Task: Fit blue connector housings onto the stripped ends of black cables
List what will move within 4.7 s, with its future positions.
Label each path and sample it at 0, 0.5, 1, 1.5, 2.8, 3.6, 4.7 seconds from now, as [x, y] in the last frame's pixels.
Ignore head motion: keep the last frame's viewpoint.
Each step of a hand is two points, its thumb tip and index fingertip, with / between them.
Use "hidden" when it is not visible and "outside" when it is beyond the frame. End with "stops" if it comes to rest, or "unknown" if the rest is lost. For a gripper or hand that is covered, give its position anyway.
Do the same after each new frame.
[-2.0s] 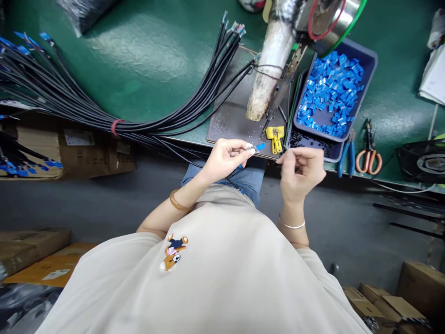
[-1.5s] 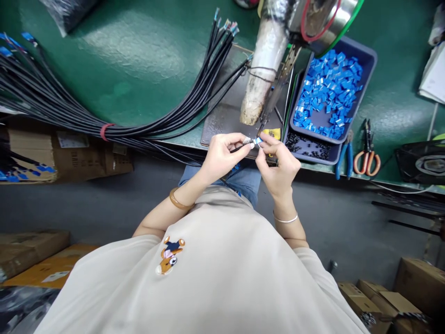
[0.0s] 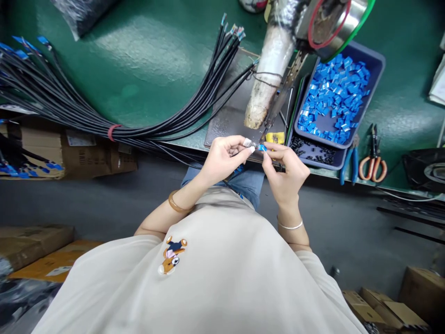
black cable: [238, 150] [237, 157] [238, 157] [239, 161] [241, 149] stops
thin metal rod: hidden [272, 144] [284, 137] [274, 132] [279, 123] stops
left hand: [257, 152]/[254, 153] [257, 159]/[251, 165] [256, 160]/[250, 163] [259, 163]/[255, 163] [260, 148]/[256, 151] [265, 148]/[256, 154] [264, 146]/[258, 153]
right hand: [266, 156]/[264, 159] [263, 163]/[256, 154] [267, 161]/[266, 153] [258, 158]/[259, 161] [266, 156]/[265, 160] [265, 155]/[264, 160] [263, 155]/[261, 156]

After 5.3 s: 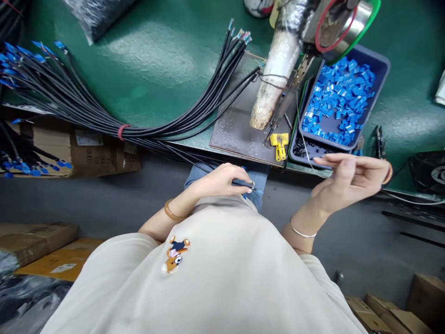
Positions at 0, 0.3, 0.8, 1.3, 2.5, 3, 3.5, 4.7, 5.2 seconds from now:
black cable: [241, 183] [219, 167] [219, 167] hidden hidden hidden hidden hidden hidden
black cable: [238, 87] [237, 90] [196, 116] [247, 171] [245, 162] [244, 163] [241, 157] [247, 163] [247, 163]
blue connector housing: [253, 187] [240, 173] [240, 173] hidden hidden hidden hidden hidden hidden
thin metal rod: [306, 150] [341, 156] [334, 109] [325, 108] [269, 143] [269, 144] hidden [275, 144] [276, 147]
left hand: [252, 189]/[254, 187] [226, 130]/[224, 126] [192, 140]/[189, 137] [263, 181]/[263, 180] [263, 166]/[256, 169] [261, 164]/[254, 171] [260, 159]/[257, 161] [266, 168]/[260, 168] [264, 165]/[259, 167]
right hand: [346, 158]/[346, 161] [416, 213]/[406, 198] [326, 160]/[330, 157] [336, 151]/[336, 151] [265, 160]/[264, 161] [263, 160]/[264, 162] [272, 159]/[269, 157] [269, 166]/[264, 162] [273, 163]/[273, 159]

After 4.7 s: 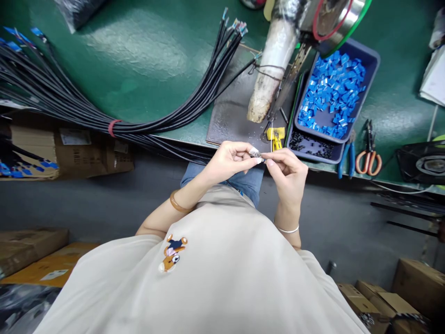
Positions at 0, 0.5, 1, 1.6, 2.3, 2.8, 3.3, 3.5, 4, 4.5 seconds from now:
black cable: [245, 158] [245, 157] [244, 157] [244, 159] [243, 161] [247, 171] [225, 154] [228, 152] [237, 150] [243, 149]
blue connector housing: hidden hidden hidden hidden hidden hidden hidden hidden [315, 135] [263, 146]
thin metal rod: [272, 137] [273, 140] [266, 138] [265, 139] [268, 140] [297, 150] [298, 140] [298, 135] [299, 126] [290, 127]
left hand: [263, 162]/[258, 162] [262, 158]/[256, 161] [259, 156]/[255, 159] [257, 159]/[259, 161] [258, 163]/[254, 164] [260, 185]/[258, 185] [240, 153]/[238, 156] [245, 152]/[245, 151] [257, 150]/[248, 150] [263, 152]/[252, 154]
right hand: [267, 160]/[262, 155] [271, 156]/[270, 152] [264, 154]/[266, 152] [263, 153]/[264, 151] [262, 159]/[264, 161] [308, 165]/[314, 156] [336, 111]/[339, 115] [331, 106]/[332, 113] [318, 134]/[326, 140] [268, 153]/[268, 152]

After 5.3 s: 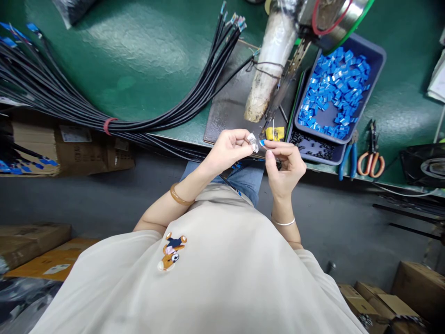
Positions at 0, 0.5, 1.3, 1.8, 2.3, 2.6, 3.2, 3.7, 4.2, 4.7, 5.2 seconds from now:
black cable: [243, 146] [242, 148] [242, 149] [244, 142] [246, 139] [245, 136] [244, 138] [243, 137] [242, 142] [240, 142] [241, 145]
thin metal rod: [273, 129] [273, 129] [272, 129] [275, 124] [276, 122] [276, 121] [275, 122] [278, 119] [274, 127] [273, 132] [274, 128]
left hand: [258, 149]/[251, 151] [255, 155]/[251, 153] [257, 154]/[250, 154] [262, 145]/[251, 148] [263, 141]/[255, 143] [265, 139]/[255, 141] [259, 141]/[256, 142] [259, 142]/[255, 142] [259, 146]/[252, 144] [256, 146]/[250, 145] [255, 148]/[254, 147]
right hand: [268, 153]/[268, 154] [264, 153]/[261, 152] [272, 151]/[268, 150] [264, 153]/[265, 155] [266, 150]/[266, 155] [266, 148]/[266, 153] [265, 148]/[266, 153] [264, 149]/[264, 155] [266, 151]/[266, 153] [260, 155]/[259, 157] [263, 149]/[261, 150]

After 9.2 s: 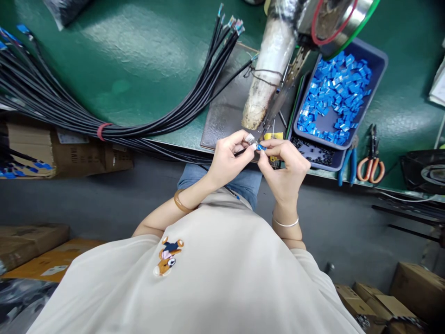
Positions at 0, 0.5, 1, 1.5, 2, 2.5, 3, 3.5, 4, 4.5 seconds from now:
black cable: [241, 152] [241, 152] [240, 153] [241, 151] [240, 153] [241, 147] [242, 145] [241, 153] [234, 169] [234, 168]
blue connector housing: [261, 148] [261, 148] [261, 147] [262, 146] [259, 148] [261, 146] [262, 145] [264, 149] [259, 164] [262, 163]
thin metal rod: [274, 129] [275, 128] [273, 129] [275, 127] [273, 130] [273, 129] [274, 127] [273, 130] [297, 150] [269, 154]
left hand: [256, 147]/[252, 150] [257, 148]/[252, 149] [256, 148]/[253, 151] [256, 146]/[255, 149] [255, 150]/[251, 153] [256, 148]/[253, 148] [257, 147]/[253, 147] [259, 154]/[253, 152] [253, 172]/[240, 184] [250, 169]/[246, 178]
right hand: [263, 152]/[263, 159] [263, 153]/[263, 160] [263, 152]/[262, 158] [263, 152]/[263, 158] [263, 154]/[261, 159] [261, 153]/[260, 157] [261, 154]/[260, 159] [267, 155]/[266, 160] [290, 165]/[289, 166] [270, 161]/[269, 160]

